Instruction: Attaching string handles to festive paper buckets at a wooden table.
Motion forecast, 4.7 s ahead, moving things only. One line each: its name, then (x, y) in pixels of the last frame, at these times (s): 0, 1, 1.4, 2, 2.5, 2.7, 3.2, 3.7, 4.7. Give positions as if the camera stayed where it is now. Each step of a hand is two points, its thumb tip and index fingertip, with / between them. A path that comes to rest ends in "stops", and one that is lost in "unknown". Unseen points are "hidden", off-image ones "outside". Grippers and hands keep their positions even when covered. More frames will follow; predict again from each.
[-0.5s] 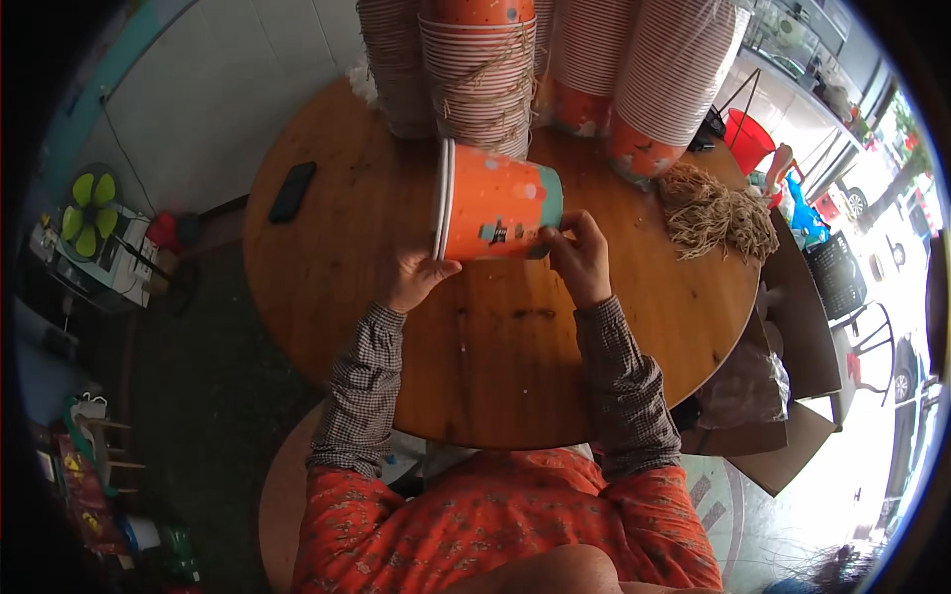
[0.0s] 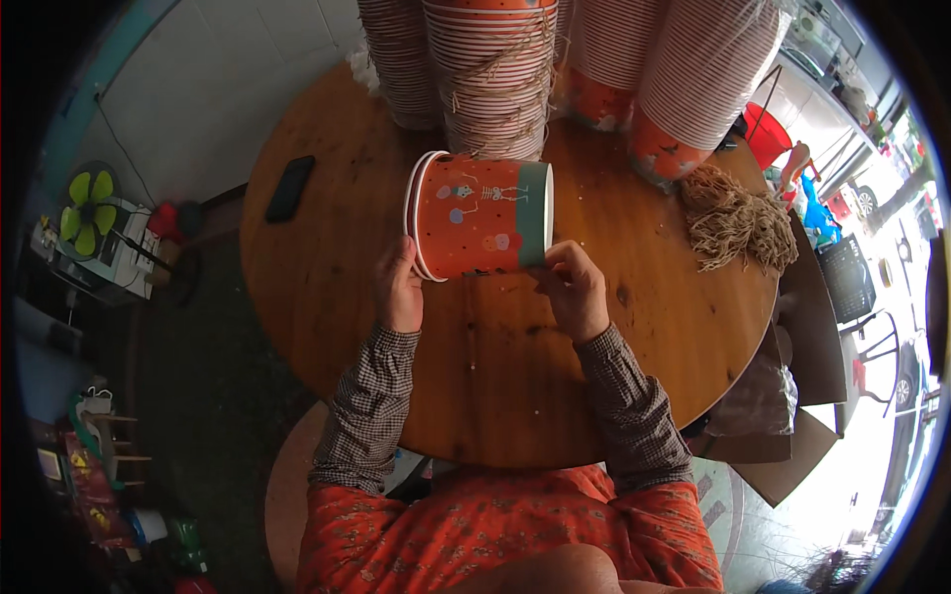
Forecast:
orange paper bucket with teal base: (483, 215) (609, 229) (584, 252) (543, 230) stops
orange paper bucket with teal base: (415, 215) (390, 189) (409, 187) stops
length of tan twine: hidden hidden hidden hidden (648, 287) (630, 306) (622, 300) (614, 289) (623, 293)
left hand: (403, 238)/(419, 234) (318, 235)/(331, 220) (351, 248)/(334, 235) (404, 256)/(390, 230) (547, 384)/(549, 366) (540, 341)/(537, 345) (528, 301)/(526, 312) (525, 308)/(520, 307) (525, 310)/(524, 321)
right hand: (532, 270)/(543, 268) (664, 268)/(652, 255) (631, 279)/(624, 280) (702, 273)/(701, 266) (574, 341)/(567, 327) (545, 353)/(538, 336) (544, 310)/(534, 299) (549, 313)/(553, 305) (549, 322)/(547, 316)

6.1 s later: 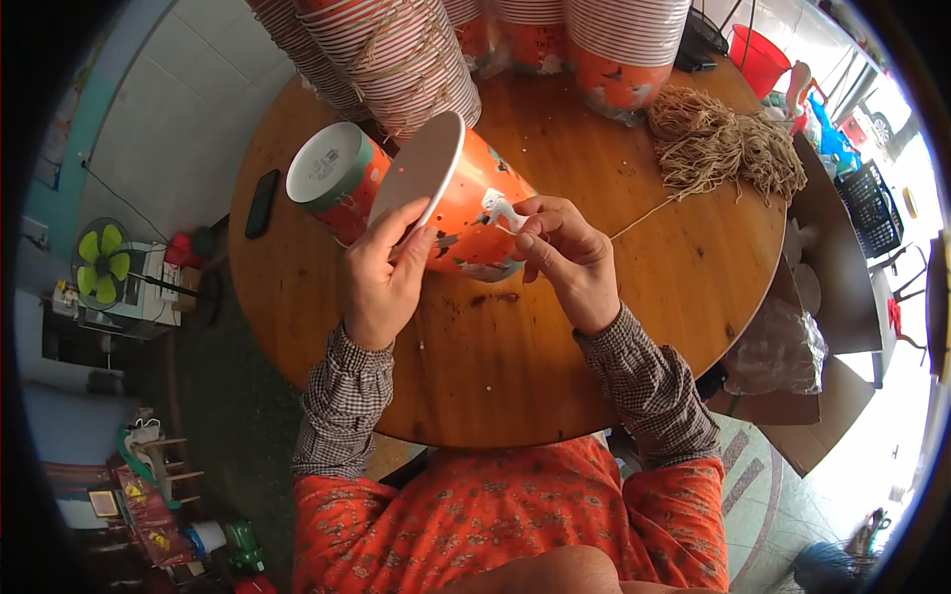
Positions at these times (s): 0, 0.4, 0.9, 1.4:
left hand: (428, 229)/(424, 202) (472, 243)/(479, 199) (482, 252)/(494, 205) (480, 254)/(494, 205)

